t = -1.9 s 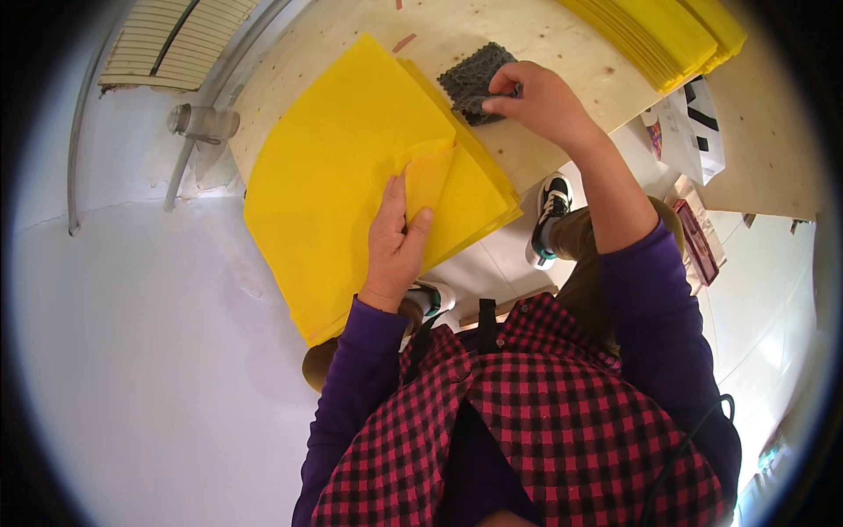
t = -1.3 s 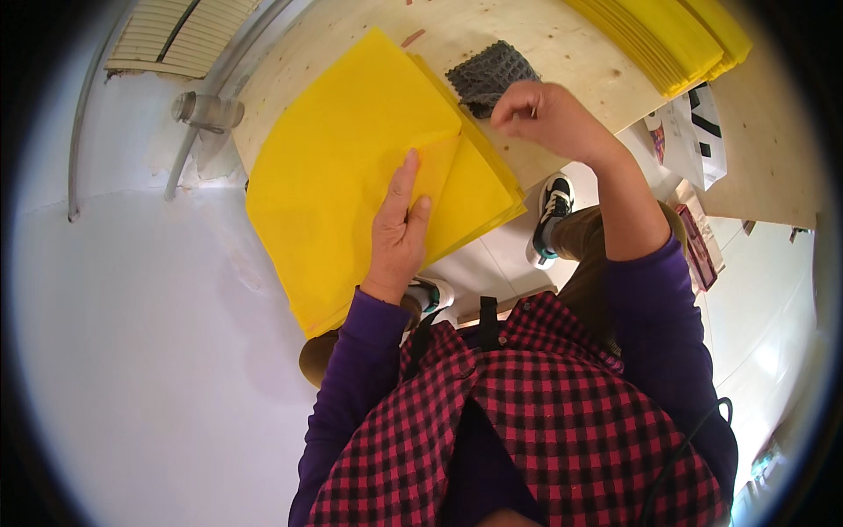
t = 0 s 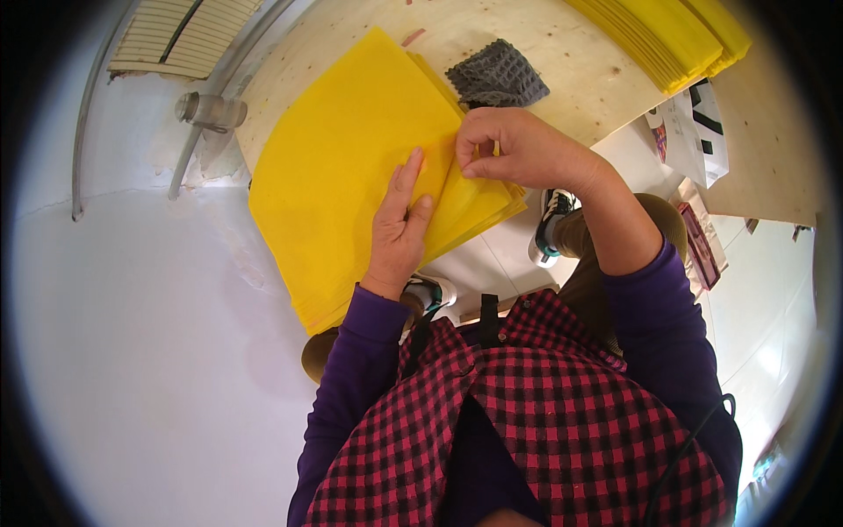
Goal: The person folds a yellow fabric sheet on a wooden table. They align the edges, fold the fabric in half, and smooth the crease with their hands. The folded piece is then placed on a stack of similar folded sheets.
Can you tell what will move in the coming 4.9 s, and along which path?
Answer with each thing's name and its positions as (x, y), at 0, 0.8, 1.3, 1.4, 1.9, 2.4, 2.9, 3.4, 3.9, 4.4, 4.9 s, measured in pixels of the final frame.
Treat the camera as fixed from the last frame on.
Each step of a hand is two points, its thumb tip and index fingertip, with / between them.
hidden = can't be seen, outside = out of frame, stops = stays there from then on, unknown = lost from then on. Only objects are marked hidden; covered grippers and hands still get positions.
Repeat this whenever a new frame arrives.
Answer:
left hand: (430, 198)/(419, 152) (429, 198)/(414, 150) (434, 204)/(407, 148) (439, 208)/(409, 147) (426, 199)/(393, 147) (429, 204)/(447, 174) (460, 229)/(451, 172) (427, 206)/(409, 152) (426, 205)/(453, 188) (440, 215)/(443, 173) (424, 203)/(422, 159)
right hand: (470, 172)/(476, 164) (466, 177)/(462, 171) (450, 171)/(447, 170) (446, 170)/(441, 168) (501, 184)/(489, 166) (490, 186)/(490, 176) (476, 181)/(479, 170) (496, 177)/(486, 165) (492, 184)/(492, 175) (474, 159)/(468, 149) (497, 98)/(501, 92)

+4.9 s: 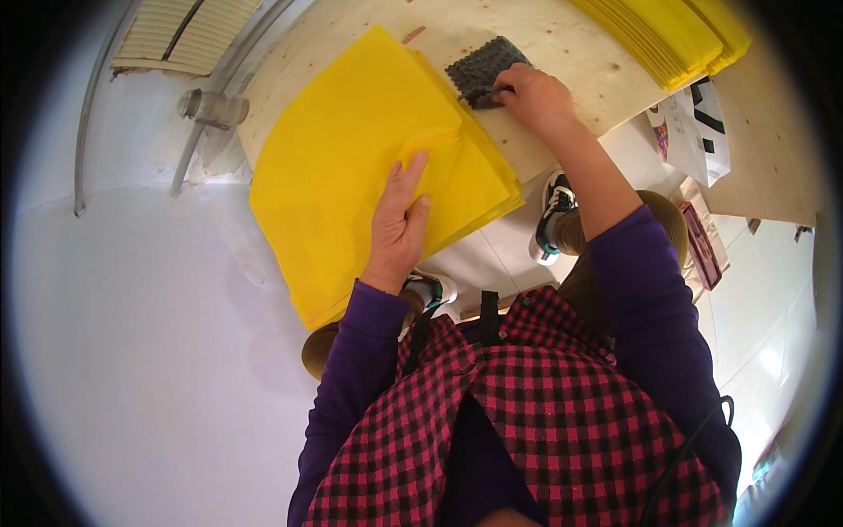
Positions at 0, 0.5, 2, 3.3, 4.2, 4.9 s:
left hand: (423, 199)/(421, 154) (425, 198)/(423, 151) (436, 204)/(419, 151) (429, 206)/(403, 145) (443, 215)/(409, 144) (433, 207)/(407, 142)
right hand: (497, 94)/(501, 89) (501, 180)/(492, 166) (452, 157)/(454, 149) (491, 174)/(485, 161) (474, 171)/(474, 162) (494, 183)/(495, 177)

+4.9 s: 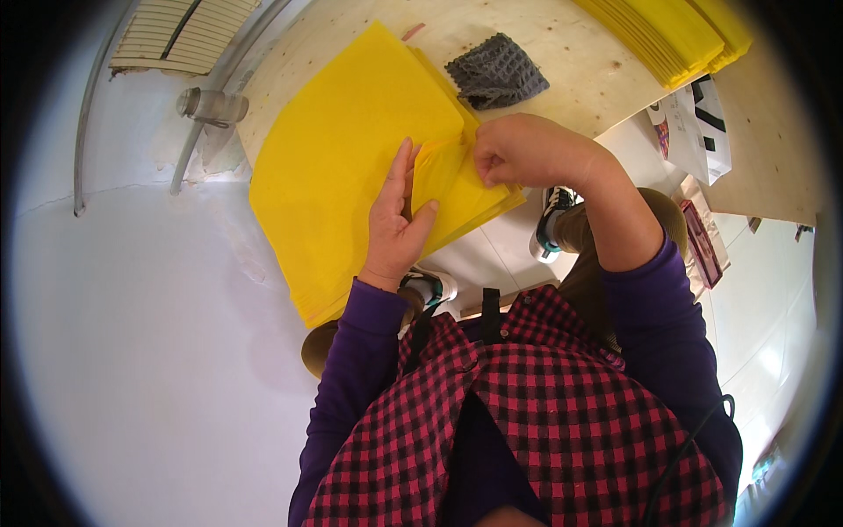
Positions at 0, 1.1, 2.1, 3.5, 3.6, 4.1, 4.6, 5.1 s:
bunch of yellow fabric sheets: (353, 165) (339, 174) (343, 174) (334, 188) (333, 188) (324, 176) (325, 173) (328, 171)
left hand: (433, 205)/(406, 139) (448, 210)/(427, 142) (458, 208)/(450, 162) (310, 283)/(300, 267) (311, 280)/(303, 265) (299, 268)/(300, 260) stops
right hand: (494, 181)/(495, 174) (488, 170)/(437, 121) (479, 199)/(472, 105) (490, 141)/(478, 138) (489, 138)/(480, 135) (481, 105)/(475, 98) (465, 91)/(462, 94) (454, 83)/(457, 90)

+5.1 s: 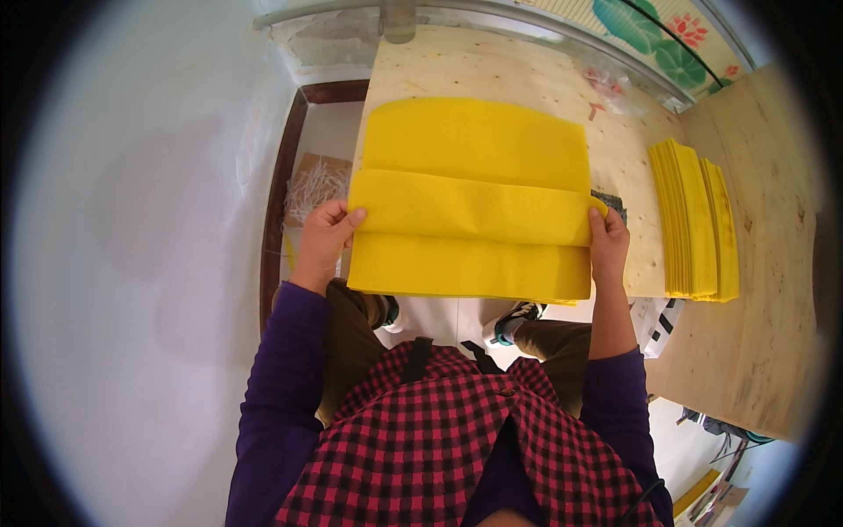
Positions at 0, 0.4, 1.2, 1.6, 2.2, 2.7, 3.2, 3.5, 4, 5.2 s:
bunch of yellow fabric sheets: (476, 171) (475, 169) (480, 169) (478, 170) (476, 170) (477, 169) (479, 168) (479, 168) (480, 165) (498, 168)
left hand: (362, 209)/(362, 212) (361, 208)/(360, 215) (358, 180)/(352, 196) (358, 180)/(358, 194) (361, 188)/(348, 203) (365, 184)/(351, 202) (364, 182)/(351, 200) (366, 183)/(352, 201) (453, 215)/(454, 181) (488, 220)/(490, 177)
right hand: (593, 207)/(587, 210) (585, 206)/(583, 215) (590, 204)/(589, 220) (588, 206)/(586, 221) (583, 205)/(582, 216) (598, 199)/(608, 186) (420, 224)/(445, 176) (525, 221)/(563, 190) (526, 218)/(564, 189) (573, 211)/(573, 218)

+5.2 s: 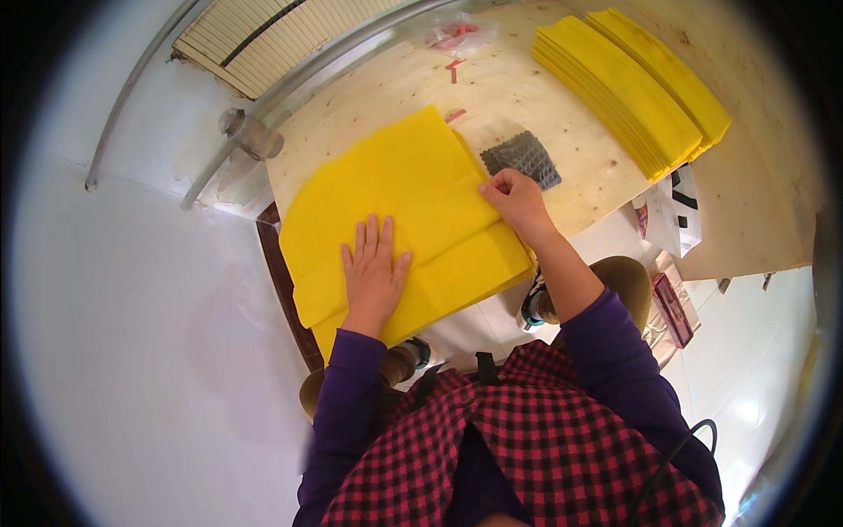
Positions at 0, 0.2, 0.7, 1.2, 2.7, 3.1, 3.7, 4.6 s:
bunch of yellow fabric sheets: (385, 208) (384, 206) (388, 207) (389, 207) (388, 206) (388, 206) (375, 209) (365, 222)
left hand: (406, 255)/(385, 220) (415, 252)/(397, 210) (479, 217)/(470, 181) unknown
right hand: (481, 186)/(490, 190) (480, 188)/(490, 191) (482, 187)/(488, 193) (490, 182)/(490, 193) (491, 179)/(493, 190) (480, 181)/(487, 186) (566, 199)/(574, 203) (382, 327)/(365, 275)

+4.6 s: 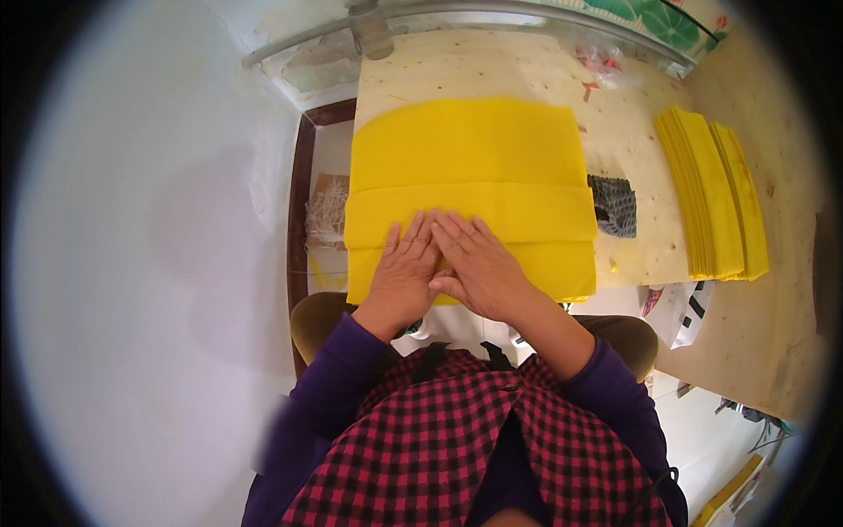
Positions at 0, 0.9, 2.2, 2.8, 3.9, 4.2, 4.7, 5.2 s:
bunch of yellow fabric sheets: (468, 171) (466, 170) (461, 170) (469, 174) (469, 172) (468, 194) stops
left hand: (448, 273)/(442, 225) (408, 233)/(383, 195) (334, 226)/(340, 222) (357, 161)/(362, 157) (361, 152)/(362, 149) (355, 172)/(360, 162) (358, 186)/(361, 178) (362, 188)/(368, 179)
right hand: (434, 283)/(440, 222) (515, 232)/(537, 184) (599, 222)/(591, 229) (588, 170)/(584, 178) (584, 144)/(579, 135) (585, 170)/(581, 161) (588, 186)/(585, 185) (604, 177)/(599, 177)

